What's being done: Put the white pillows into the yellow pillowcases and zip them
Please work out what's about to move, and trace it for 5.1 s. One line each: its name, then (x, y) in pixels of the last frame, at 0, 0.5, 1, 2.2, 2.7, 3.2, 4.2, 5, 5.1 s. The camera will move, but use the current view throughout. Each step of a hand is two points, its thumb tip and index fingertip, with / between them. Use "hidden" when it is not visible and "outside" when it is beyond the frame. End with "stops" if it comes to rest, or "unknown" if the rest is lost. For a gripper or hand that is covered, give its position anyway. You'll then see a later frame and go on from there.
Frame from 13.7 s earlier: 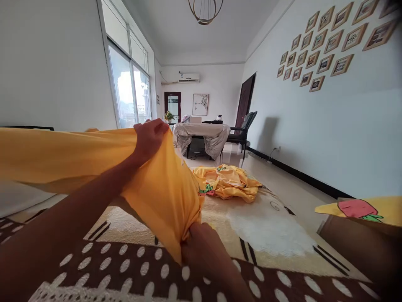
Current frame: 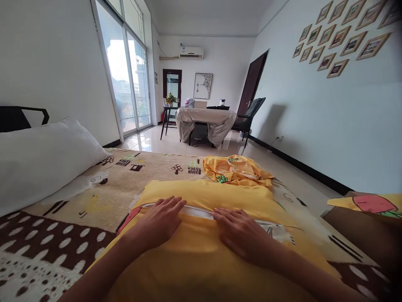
white pillow in a yellow zippered pillowcase: (202, 237) (205, 229) (197, 227) (206, 224) (232, 233) (235, 233) (232, 237) (227, 239) (227, 240)
left hand: (179, 215)/(188, 204) (171, 207)/(174, 211) (141, 203)/(142, 209) (140, 206)/(140, 212) (210, 232)/(204, 227) (218, 216)/(212, 222) (176, 211)/(175, 210) (173, 212)/(171, 215) (173, 213)/(171, 216)
right hand: (224, 235)/(210, 216) (261, 232)/(255, 224) (252, 236)/(245, 225) (275, 229)/(280, 233) (278, 233)/(279, 237) (277, 226)/(275, 234) (277, 226)/(276, 229) stops

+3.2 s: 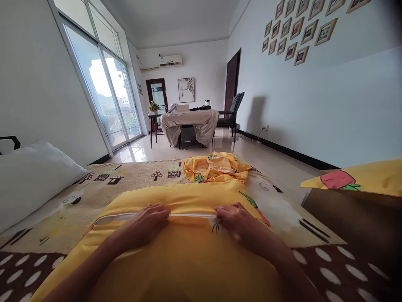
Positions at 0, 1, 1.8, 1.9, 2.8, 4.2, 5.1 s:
white pillow in a yellow zippered pillowcase: (182, 235) (182, 239) (180, 242) (180, 243) (179, 232) (172, 228) (167, 231)
left hand: (167, 220)/(164, 226) (126, 221)/(128, 221) (125, 224)/(128, 227) (124, 225)/(128, 228) (134, 205)/(126, 222) (231, 245)/(232, 255) (234, 236)/(237, 244)
right hand: (225, 219)/(222, 228) (227, 219)/(228, 223) (227, 219)/(228, 223) (227, 219)/(228, 223) (229, 221)/(230, 225) (243, 232)/(245, 240) (245, 233)/(249, 240)

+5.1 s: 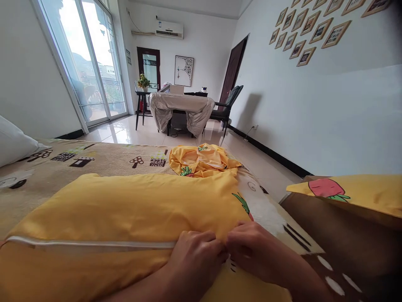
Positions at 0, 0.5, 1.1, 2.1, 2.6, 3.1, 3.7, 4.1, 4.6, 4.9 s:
white pillow in a yellow zippered pillowcase: (135, 242) (134, 243) (134, 246) (138, 244) (146, 248) (151, 255) (151, 252) (152, 250) (150, 250) (143, 247)
left hand: (221, 251)/(223, 259) (220, 247)/(220, 255) (209, 267)/(219, 265) (210, 248)/(215, 254) (217, 249)/(218, 247) (200, 236)/(197, 245) (175, 236)/(175, 245) (165, 239)/(166, 249) (137, 236)/(137, 249) (118, 240)/(127, 251)
right hand: (235, 249)/(240, 260) (231, 250)/(230, 253) (231, 256)/(237, 257) (230, 248)/(235, 256) (232, 247)/(232, 249) (228, 239)/(225, 245) (204, 241)/(207, 253) (194, 254)/(193, 258) (195, 263)/(194, 275) (195, 257)/(201, 269)

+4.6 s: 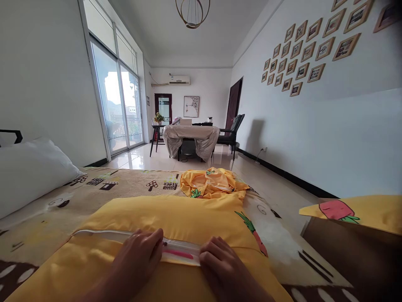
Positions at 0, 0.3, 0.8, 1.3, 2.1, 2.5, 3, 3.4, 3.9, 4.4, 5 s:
white pillow in a yellow zippered pillowcase: (168, 250) (164, 248) (156, 248) (150, 243) (151, 245) (135, 245) (161, 249) (161, 247) (157, 248) (155, 250) (159, 252)
left hand: (159, 239)/(158, 251) (146, 241)/(151, 253) (146, 247)/(153, 254) (144, 244)/(148, 253) (126, 233)/(126, 246) (113, 255)/(117, 254) (141, 244)/(147, 250) (129, 231)/(126, 243) (114, 229)/(109, 240) (102, 233)/(95, 243) (91, 242)/(84, 256)
right hand: (203, 262)/(202, 272) (203, 258)/(208, 270) (188, 249)/(182, 252) (163, 235)/(156, 247) (151, 231)/(151, 244) (123, 236)/(135, 268) (160, 234)/(168, 232) (160, 233)/(160, 234) (158, 238)/(151, 233) (153, 240)/(143, 241) (133, 257)/(131, 248)

